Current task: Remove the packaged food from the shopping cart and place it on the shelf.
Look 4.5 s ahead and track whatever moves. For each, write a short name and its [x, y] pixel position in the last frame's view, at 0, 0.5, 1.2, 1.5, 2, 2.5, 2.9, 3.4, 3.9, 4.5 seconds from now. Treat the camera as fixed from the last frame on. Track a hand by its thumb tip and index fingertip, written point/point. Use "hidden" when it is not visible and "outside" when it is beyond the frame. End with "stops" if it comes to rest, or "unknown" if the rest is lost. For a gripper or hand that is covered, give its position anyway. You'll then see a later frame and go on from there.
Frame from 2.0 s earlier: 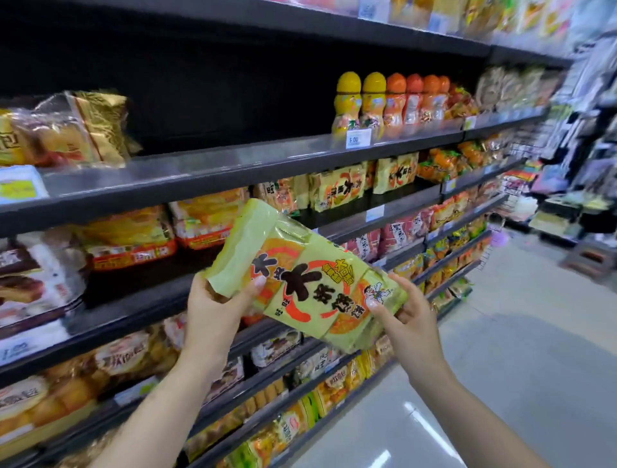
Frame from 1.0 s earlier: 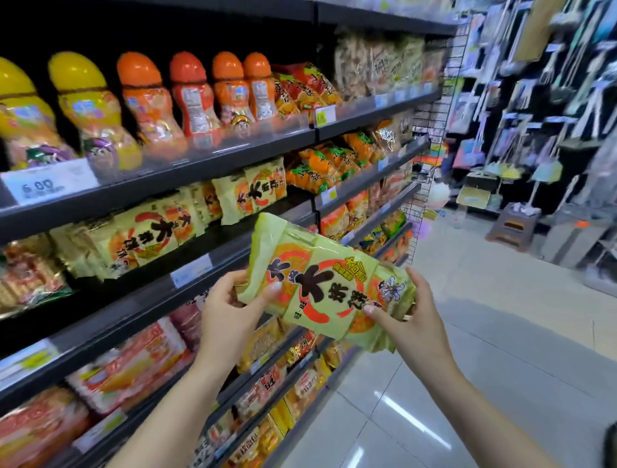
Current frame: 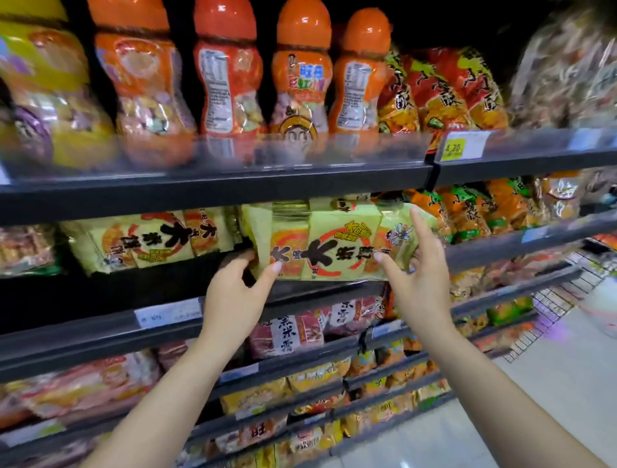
green rice cracker pack: [333, 241] [338, 236] [354, 231] [349, 239] hidden hidden hidden hidden hidden hidden
left hand: [278, 259]/[260, 251] [288, 256]/[267, 244] [293, 274]/[263, 250] [220, 389]/[181, 364] unknown
right hand: [376, 251]/[415, 203] [366, 237]/[373, 208] [360, 271]/[352, 249] [275, 358]/[255, 326] unknown

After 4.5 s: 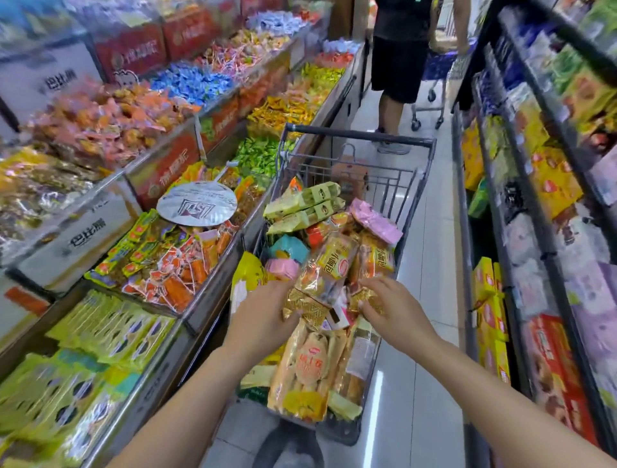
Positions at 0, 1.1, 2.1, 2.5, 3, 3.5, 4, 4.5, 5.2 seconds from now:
clear and gold bag of mini bread rolls: [326, 272] [326, 262] [436, 334] outside outside hidden hidden hidden hidden
left hand: [302, 307]/[295, 275] [314, 275]/[309, 260] [405, 378]/[399, 332] outside/[553, 401] outside unknown
right hand: [362, 299]/[357, 277] [321, 269]/[333, 269] [411, 391]/[468, 344] outside outside unknown

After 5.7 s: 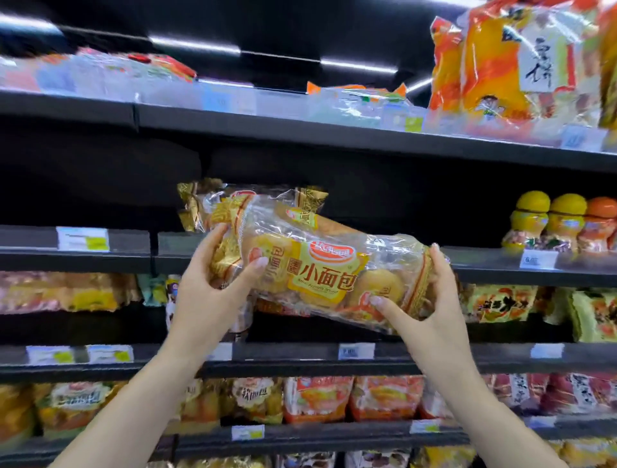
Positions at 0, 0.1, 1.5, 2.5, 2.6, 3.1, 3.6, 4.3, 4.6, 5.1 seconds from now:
clear and gold bag of mini bread rolls: [326, 268] [324, 245] [247, 218] stops
left hand: [263, 261]/[228, 219] [264, 242]/[226, 202] [200, 210]/[175, 187] [117, 411]/[103, 385] outside/[44, 464] unknown
right hand: [375, 303]/[430, 239] [372, 276]/[427, 214] [288, 222]/[311, 187] [185, 379]/[171, 352] [149, 430]/[133, 403] outside unknown

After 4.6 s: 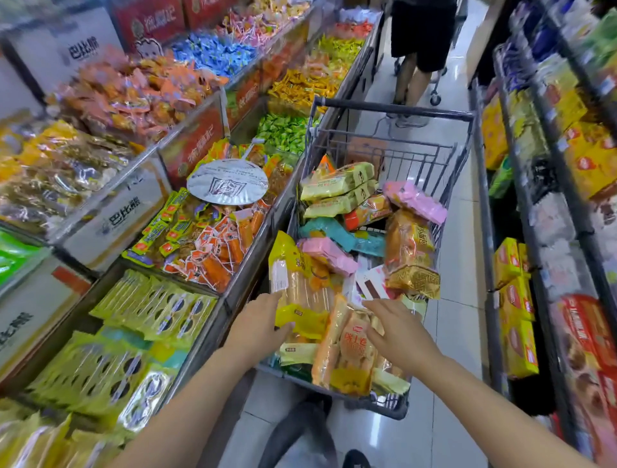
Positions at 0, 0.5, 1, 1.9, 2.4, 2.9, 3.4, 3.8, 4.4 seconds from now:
yellow bag of honeycomb bread sticks: [302, 290] [301, 284] [288, 282] [413, 203] [603, 166] outside hidden hidden hidden
left hand: [296, 319]/[282, 289] [308, 292]/[281, 266] [285, 288]/[269, 253] [390, 255]/[345, 182] [507, 231]/[514, 152] outside unknown
right hand: [364, 321]/[360, 295] [353, 301]/[353, 284] [356, 303]/[355, 285] [470, 247]/[494, 255] outside unknown

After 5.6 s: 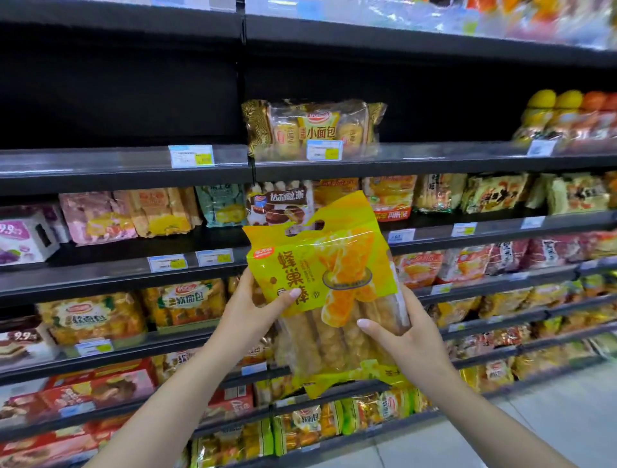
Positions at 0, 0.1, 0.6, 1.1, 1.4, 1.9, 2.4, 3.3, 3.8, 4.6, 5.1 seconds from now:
yellow bag of honeycomb bread sticks: [330, 294] [354, 286] [548, 268] [568, 233] [477, 205] [239, 142] [125, 65] [80, 82] [96, 88] [128, 99] [144, 102]
left hand: [298, 290]/[279, 263] [329, 281]/[312, 260] [532, 280]/[483, 256] [534, 253]/[506, 235] [455, 232]/[423, 206] [223, 188]/[190, 164] [113, 104]/[72, 80] [66, 108]/[32, 87] [58, 89]/[50, 83] [100, 109]/[57, 62] [122, 121]/[100, 78]
right hand: [360, 321]/[378, 274] [387, 315]/[411, 267] [599, 308]/outside outside [520, 244]/[531, 187] [299, 188]/[309, 127] [212, 126]/[209, 58] [164, 113]/[142, 63] [136, 106]/[145, 90] [170, 104]/[178, 53] [176, 116]/[182, 61]

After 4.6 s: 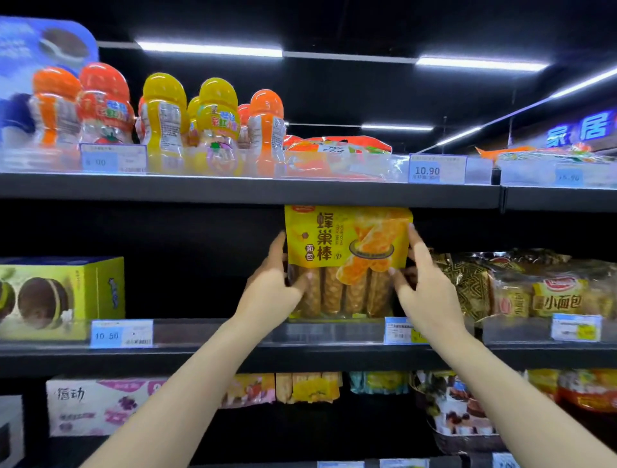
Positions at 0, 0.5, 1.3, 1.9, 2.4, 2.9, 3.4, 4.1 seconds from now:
yellow bag of honeycomb bread sticks: [347, 262] [346, 260] [356, 255] [356, 255] [355, 259] [349, 260] [354, 262] [391, 267]
left hand: [312, 272]/[282, 227] [319, 279]/[305, 236] [324, 315]/[300, 271] [335, 311]/[299, 260] [322, 282]/[300, 230] [319, 280]/[302, 228] [315, 280]/[297, 225] [290, 397]/[261, 334]
right hand: [389, 267]/[418, 221] [375, 274]/[398, 222] [397, 317]/[393, 275] [394, 302]/[402, 252] [372, 285]/[395, 232] [371, 280]/[392, 232] [375, 282]/[388, 232] [351, 370]/[341, 315]

